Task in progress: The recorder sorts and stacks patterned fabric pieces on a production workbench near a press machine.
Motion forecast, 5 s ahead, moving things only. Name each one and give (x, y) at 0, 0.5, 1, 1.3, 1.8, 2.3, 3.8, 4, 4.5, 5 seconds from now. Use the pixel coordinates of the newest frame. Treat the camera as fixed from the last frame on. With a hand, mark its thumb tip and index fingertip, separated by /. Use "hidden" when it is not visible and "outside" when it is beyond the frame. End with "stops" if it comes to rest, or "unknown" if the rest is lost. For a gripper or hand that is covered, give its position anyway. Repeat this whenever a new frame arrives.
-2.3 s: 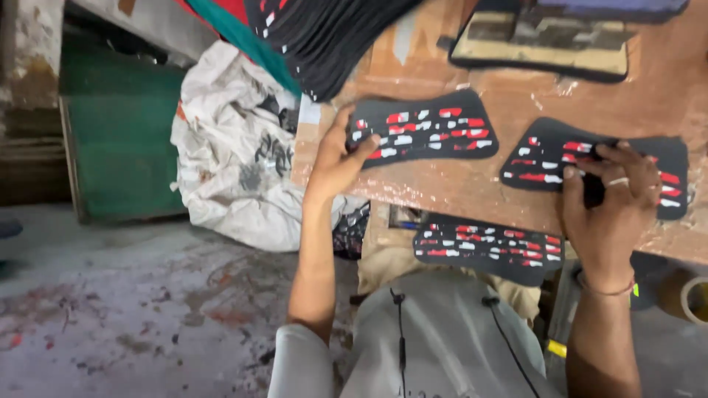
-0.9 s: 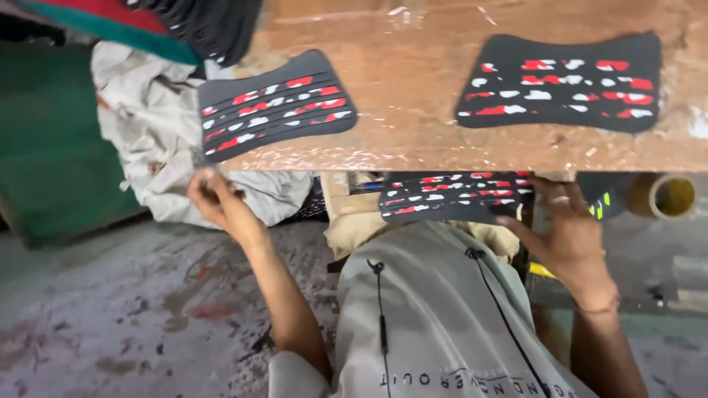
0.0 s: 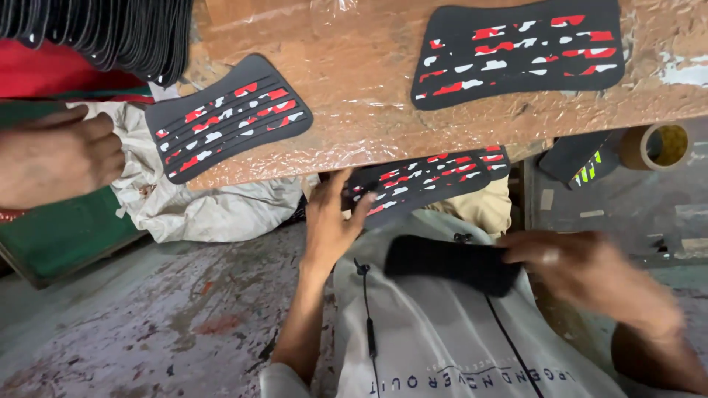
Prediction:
black fabric piece with red and white pattern: (454, 263) (555, 5) (491, 39) stops
black fabric piece with red and white pattern: (418, 186) (360, 198) (283, 227) (277, 221) (415, 48) (403, 31) stops
black fabric piece with red and white pattern: (496, 163) (496, 163) (417, 178) (375, 186) (311, 198) (152, 220) (168, 152) (160, 156) (213, 256) (197, 200)
left hand: (367, 190)/(352, 165) (345, 176)/(337, 162) (295, 164)/(297, 156) (265, 165)/(279, 146) (286, 181)/(288, 156) (176, 190)/(153, 160) (164, 162)/(135, 154) (165, 158)/(128, 153) (201, 229)/(199, 214) (187, 142)/(163, 135)
right hand: (517, 260)/(502, 256) (480, 224)/(475, 203) (385, 199)/(375, 165) (382, 186)/(372, 165) (506, 143)/(507, 134) unknown

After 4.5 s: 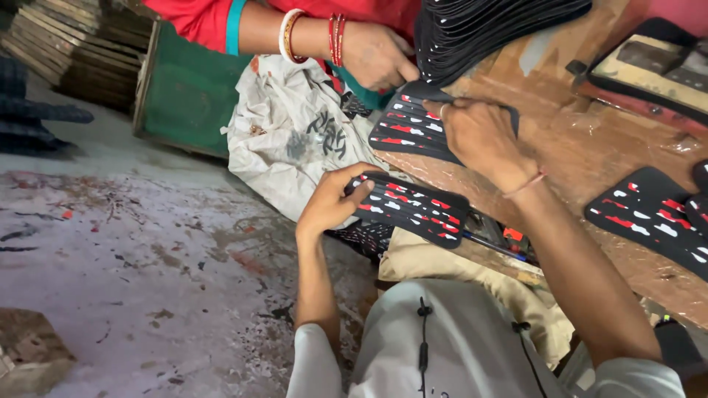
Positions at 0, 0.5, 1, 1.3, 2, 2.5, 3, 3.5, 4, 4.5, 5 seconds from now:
black fabric piece with red and white pattern: (650, 216) (650, 216) (650, 216) (650, 216) (650, 216) (650, 216) (650, 216) (650, 216) (650, 216) (670, 226) (689, 236)
black fabric piece with red and white pattern: (699, 210) (699, 210) (699, 210) (699, 210) (699, 210) (699, 210) (699, 210) (699, 210) (704, 258) (622, 193) (450, 118)
black fabric piece with red and white pattern: (701, 175) (701, 175) (701, 175) (701, 175) (701, 175) (701, 175) outside outside outside (665, 194) (472, 115)
black fabric piece with red and white pattern: (407, 208) (424, 168) (422, 169) (419, 166) (321, 218) (446, 144) (443, 131) (503, 151) stops
left hand: (373, 184)/(379, 174) (419, 126)/(410, 111) (415, 127)/(407, 110) (415, 125)/(405, 108) (322, 218)/(327, 194) (408, 115)/(398, 114) (416, 116)/(399, 104) (516, 170)/(511, 126) (623, 232)/(626, 186) (573, 189)/(582, 179) (436, 118)/(423, 109)
right hand: (449, 114)/(433, 108) (520, 170)/(505, 153) (502, 171)/(495, 144) (501, 173)/(494, 146) (485, 174)/(471, 150) (552, 203)/(551, 181) (689, 274)/outside outside outside (688, 219)/(696, 194) (627, 244)/(655, 214)

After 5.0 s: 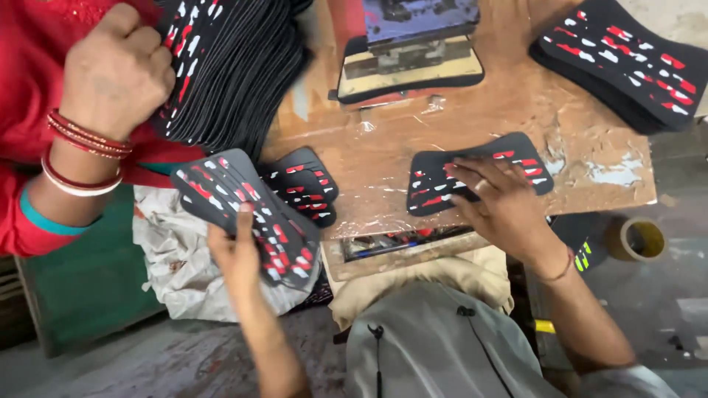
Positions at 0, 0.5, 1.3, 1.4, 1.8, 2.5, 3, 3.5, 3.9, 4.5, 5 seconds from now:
black fabric piece with red and white pattern: (478, 175) (453, 165) (474, 137) (449, 99) (412, 95) (411, 105) stops
black fabric piece with red and white pattern: (249, 216) (229, 257) (229, 257) (229, 257) (229, 257) (229, 257) hidden hidden hidden hidden hidden
black fabric piece with red and white pattern: (412, 91) (412, 91) (305, 211) (307, 213) (278, 229) (256, 246) (251, 242) (253, 238) (230, 261) (324, 237) (167, 34)
left hand: (258, 206)/(249, 201) (353, 136)/(314, 100) (279, 217)/(278, 208) (271, 218)/(269, 216) (236, 205)/(237, 197) (230, 208)/(209, 196) (297, 264)/(278, 254) (257, 245)/(252, 237) (253, 263)/(248, 256) (314, 245)/(303, 219) (130, 73)/(70, 58)
right hand: (448, 208)/(445, 176) (427, 204)/(428, 179) (423, 200)/(440, 144) (406, 163)/(421, 106) (358, 151)/(367, 104) (325, 240)/(321, 203) (283, 238)/(282, 198) (266, 220)/(266, 193) (274, 266)/(265, 222) (357, 230)/(358, 201) (474, 198)/(479, 169)

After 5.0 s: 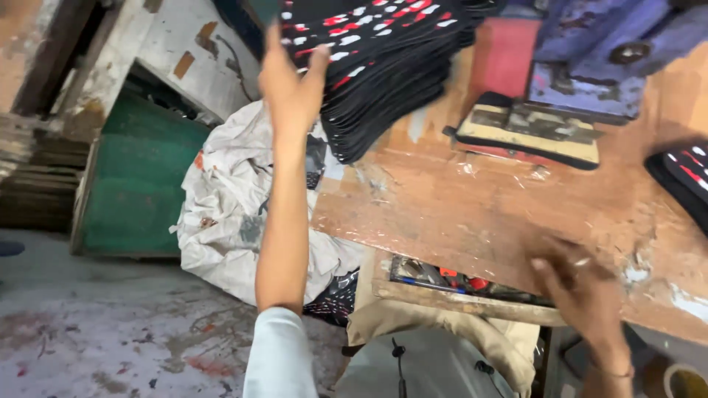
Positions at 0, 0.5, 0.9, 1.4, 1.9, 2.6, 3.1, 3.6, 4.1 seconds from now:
black fabric piece with red and white pattern: (525, 151) (525, 151) (462, 167) (398, 200) (404, 197) (382, 38) stops
black fabric piece with red and white pattern: hidden (632, 220) (551, 234) (510, 150) (520, 159) (520, 159) (520, 159) (520, 159) (490, 166)
black fabric piece with red and white pattern: hidden outside outside outside outside outside (539, 229) (529, 221) (530, 224)
left hand: (314, 46)/(278, 19) (459, 146)/(448, 112) (408, 184)/(411, 158) (361, 207)/(362, 205) (368, 203)/(370, 198) (311, 59)/(282, 40) (418, 191)/(414, 174) (436, 162)/(419, 130) (430, 178)/(432, 151)
right hand: (543, 264)/(560, 239) (620, 251)/(629, 220) (478, 276)/(504, 238) (445, 182)/(466, 141) (483, 243)/(497, 207) (571, 251)/(594, 226) (510, 258)/(528, 226) (501, 234)/(520, 209) (457, 275)/(482, 231)

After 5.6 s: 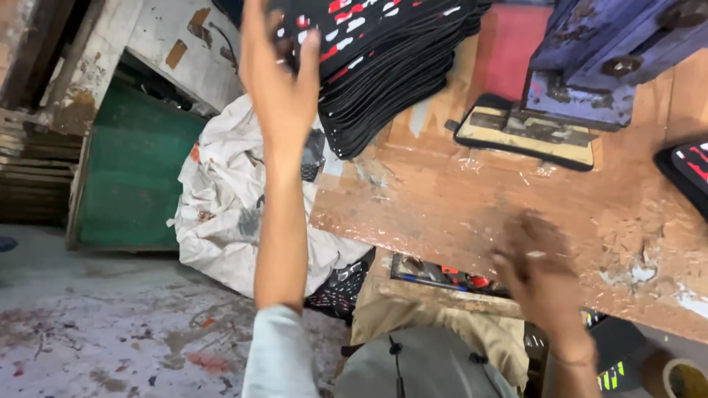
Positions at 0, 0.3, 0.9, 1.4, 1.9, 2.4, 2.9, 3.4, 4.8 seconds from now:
black fabric piece with red and white pattern: (360, 20) (372, 34) (372, 34) (372, 34) (372, 34) hidden hidden hidden hidden
black fabric piece with red and white pattern: (522, 155) (522, 155) (522, 155) (531, 151) (407, 200) (409, 199) (388, 84) (376, 46) (376, 46)
black fabric piece with red and white pattern: (688, 166) (679, 168) (550, 210) (551, 211) (537, 151) (526, 160) (526, 160) (526, 160) (405, 194)
black fabric piece with red and white pattern: hidden hidden outside outside outside outside outside (684, 180) (537, 194)
left hand: (314, 45)/(275, 5) (420, 185)/(416, 158) (437, 174)/(427, 141) (476, 148)/(475, 129) (369, 206)/(371, 201) (374, 206)/(375, 198) (335, 115)/(322, 101) (417, 190)/(417, 168) (364, 212)/(365, 201)
right hand: (510, 256)/(530, 226) (674, 223)/(674, 211) (506, 236)/(526, 209) (479, 253)/(504, 216) (467, 188)/(491, 143) (478, 248)/(496, 209) (481, 254)/(497, 219) (685, 226)/(685, 222) (470, 245)/(495, 200)

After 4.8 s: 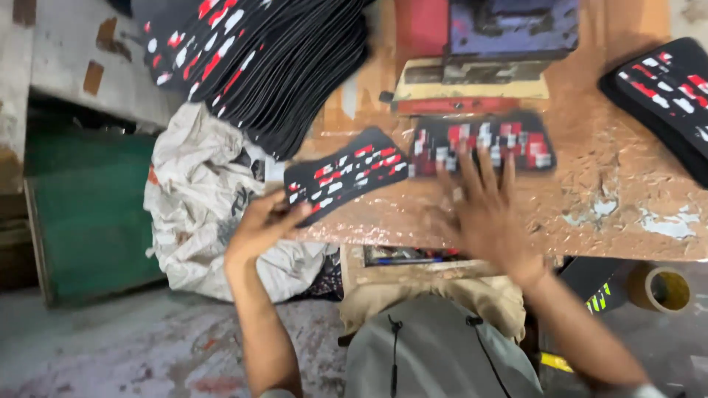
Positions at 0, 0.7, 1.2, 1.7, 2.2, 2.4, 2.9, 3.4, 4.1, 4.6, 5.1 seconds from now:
black fabric piece with red and white pattern: (347, 177) (358, 170) (270, 63) (225, 28) (225, 28) (225, 28) (225, 28) (225, 28) hidden hidden hidden
black fabric piece with red and white pattern: (482, 145) (469, 109) (469, 109) (469, 109) (469, 109) (469, 109) (465, 105) (354, 172) (362, 170) (266, 13) outside
black fabric piece with red and white pattern: (666, 91) (666, 91) (666, 91) (618, 95) (519, 168) (532, 170) (513, 172) (461, 101) (461, 113) stops
left hand: (312, 205)/(312, 191) (317, 193)/(320, 191) (221, 117)/(215, 102) (344, 169)/(334, 147) (373, 161)/(368, 141) (383, 136)/(367, 101) (411, 116)/(410, 87) (315, 189)/(317, 189) (324, 191)/(324, 186) (201, 70)/(192, 49) (367, 159)/(360, 133)
right hand: (425, 215)/(440, 162) (435, 210)/(441, 169) (435, 216)/(442, 179) (615, 144)/(620, 142) (471, 209)/(472, 194) (471, 218)/(469, 203) (447, 231)/(459, 196) (404, 152)/(418, 100) (442, 215)/(449, 178) (441, 213)/(445, 179) unknown

